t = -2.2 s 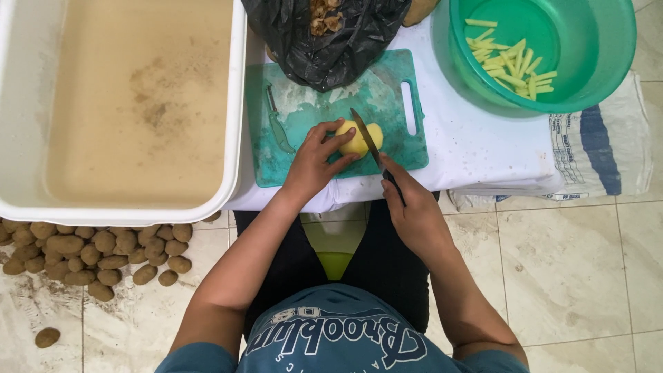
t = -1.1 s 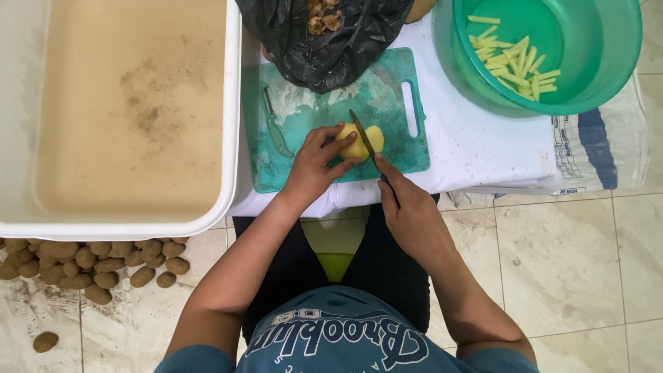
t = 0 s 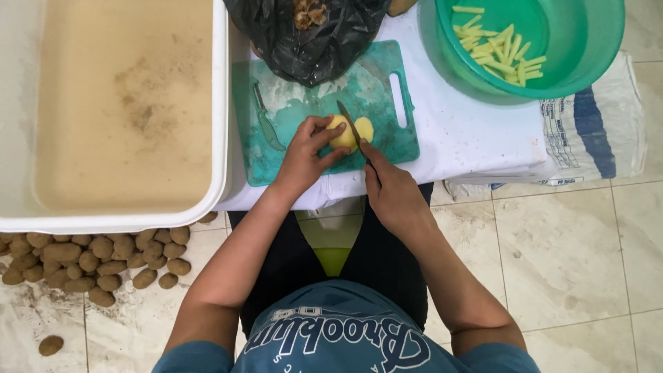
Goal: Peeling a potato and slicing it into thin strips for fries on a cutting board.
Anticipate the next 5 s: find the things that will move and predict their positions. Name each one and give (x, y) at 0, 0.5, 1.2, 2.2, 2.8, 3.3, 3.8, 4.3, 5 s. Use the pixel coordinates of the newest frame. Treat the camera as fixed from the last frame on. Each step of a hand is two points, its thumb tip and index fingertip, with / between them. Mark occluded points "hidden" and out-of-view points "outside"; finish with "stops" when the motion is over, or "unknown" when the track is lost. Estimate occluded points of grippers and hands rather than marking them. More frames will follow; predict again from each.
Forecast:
black-handled kitchen knife: (360, 144) (358, 156) (377, 160) (355, 146) (353, 156) (352, 154) (374, 175) (364, 155) (359, 154)
right hand: (368, 168)/(363, 142) (367, 185)/(365, 161) (388, 187)/(383, 160) (360, 173)/(358, 147) (356, 176)/(355, 151) (353, 178)/(360, 170) (378, 179)/(372, 195) (375, 180)/(376, 170) (368, 178)/(371, 169)

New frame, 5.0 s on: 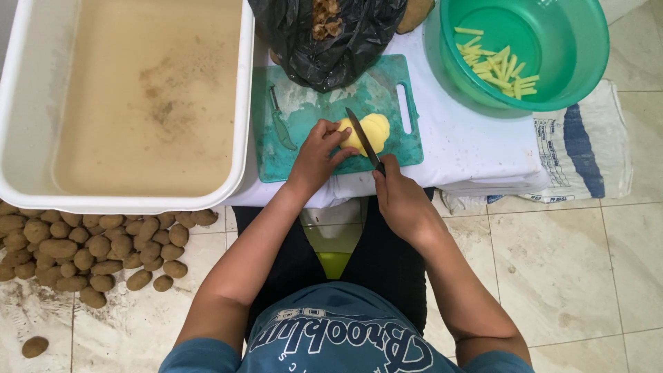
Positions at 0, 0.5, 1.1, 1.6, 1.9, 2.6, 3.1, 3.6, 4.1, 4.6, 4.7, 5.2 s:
black-handled kitchen knife: (370, 152) (367, 150) (363, 149) (363, 149) (358, 154) (386, 195) (369, 159) (365, 155) (365, 154) (363, 154) stops
left hand: (357, 151)/(351, 133) (356, 152)/(350, 133) (356, 152)/(350, 133) (358, 151)/(352, 130) (356, 153)/(350, 135) (356, 153)/(351, 135) (345, 138)/(345, 129) (352, 132)/(341, 129) (354, 129)/(337, 132) stops
right hand: (378, 174)/(379, 167) (373, 172)/(376, 175) (368, 166)/(369, 177) (366, 168)/(368, 175) (358, 166)/(362, 175) (391, 202)/(389, 218) (374, 177)/(376, 187) (371, 172)/(372, 183) (370, 172)/(371, 181) (366, 173)/(369, 182) (366, 174)/(370, 182) (363, 173)/(365, 177)

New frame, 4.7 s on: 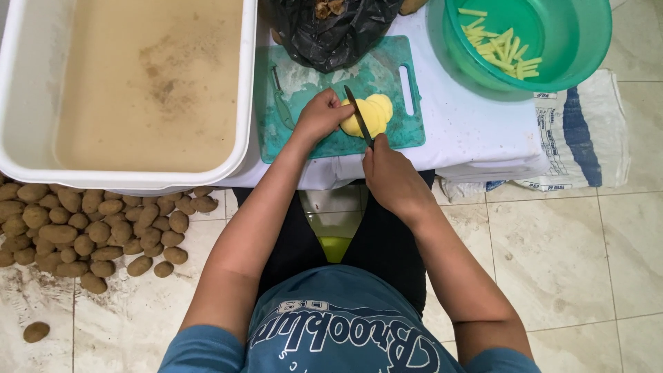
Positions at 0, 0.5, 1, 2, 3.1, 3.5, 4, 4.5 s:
black-handled kitchen knife: (366, 132) (361, 131) (357, 132) (371, 151) (374, 136) (368, 131) (364, 129) (363, 126)
right hand: (368, 150)/(371, 160) (365, 150)/(367, 155) (359, 151)/(362, 154) (374, 158)/(372, 175) (376, 146)/(374, 161) (372, 141)/(372, 155) (369, 140)/(369, 156) (365, 137)/(371, 151)

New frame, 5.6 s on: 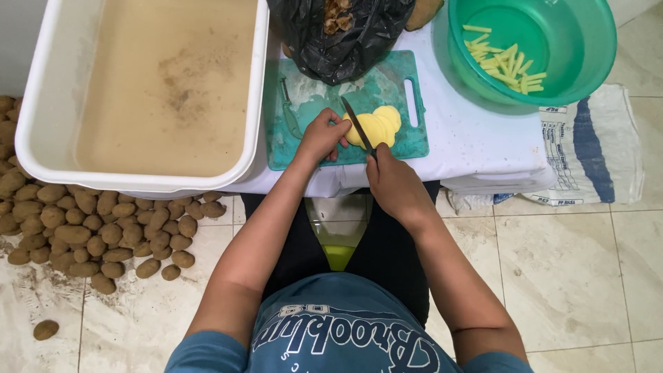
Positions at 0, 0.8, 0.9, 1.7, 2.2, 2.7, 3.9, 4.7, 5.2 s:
black-handled kitchen knife: (367, 142) (362, 142) (363, 142) (363, 142) (361, 142) (359, 142) (378, 154) (380, 130) (375, 132)
left hand: (350, 125)/(343, 126) (348, 125)/(344, 125) (348, 125)/(344, 125) (349, 125)/(344, 125) (349, 125)/(344, 128) (347, 127)/(343, 131) (347, 129)/(342, 130) (348, 131)/(350, 117) (343, 141)/(334, 141)
right hand: (371, 158)/(374, 166) (368, 162)/(372, 167) (368, 162)/(372, 167) (370, 162)/(372, 168) (366, 161)/(369, 169) (363, 161)/(366, 169) (377, 161)/(378, 178) (374, 147)/(372, 153) (371, 151)/(365, 155)

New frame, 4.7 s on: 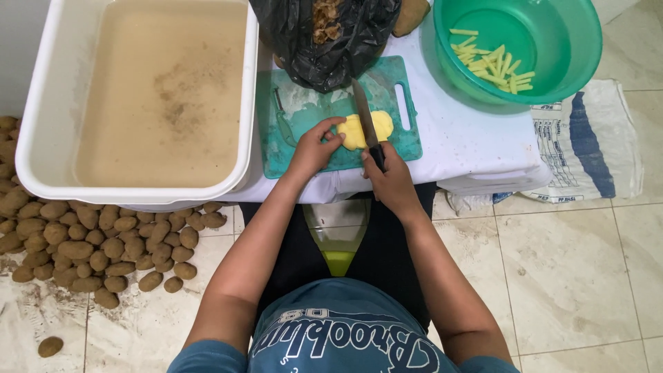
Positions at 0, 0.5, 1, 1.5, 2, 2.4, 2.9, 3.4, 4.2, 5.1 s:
black-handled kitchen knife: (371, 135) (367, 137) (360, 148) (359, 147) (351, 144) (348, 145) (344, 145) (341, 145) (343, 160) (375, 155)
peeled yellow potato: (342, 132) (339, 145) (329, 136) (333, 138) (333, 137) (333, 137) (333, 138) (333, 138) (326, 138) (336, 146)
left hand: (341, 137)/(342, 123) (336, 147)/(327, 147) (331, 143)/(324, 142) (334, 132)/(333, 139) (334, 132)/(332, 138) (333, 131)/(332, 138) (333, 132)/(333, 140) (331, 132)/(331, 142) (325, 137)/(324, 146) (336, 143)/(322, 154)
right hand: (366, 152)/(364, 158) (363, 156)/(358, 160) (365, 156)/(366, 171) (364, 156)/(363, 166) (363, 164)/(361, 159) (357, 165)/(357, 159) (351, 166)/(355, 156) (346, 166)/(349, 158) (349, 179)/(352, 170) (383, 166)/(375, 168)

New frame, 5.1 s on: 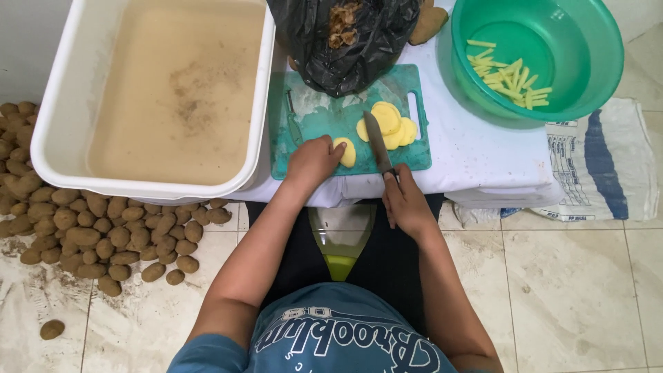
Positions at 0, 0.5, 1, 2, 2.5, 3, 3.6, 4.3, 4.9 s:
black-handled kitchen knife: (383, 163) (382, 168) (363, 158) (354, 147) (365, 175) (366, 169) (359, 160) (354, 158) (376, 190)
peeled yellow potato: (345, 151) (343, 147) (344, 139) stops
left hand: (345, 148)/(330, 159) (349, 165)/(340, 135) (348, 156)/(337, 128) (347, 157)/(338, 128) (347, 156)/(337, 127) (346, 157)/(335, 130) stops
right hand: (391, 175)/(383, 176) (383, 186)/(383, 182) (367, 180)/(368, 153) (360, 178)/(357, 150) (372, 204)/(371, 179) (372, 191)/(370, 166) (367, 187)/(364, 161) (364, 191)/(358, 161) (383, 213)/(384, 189)

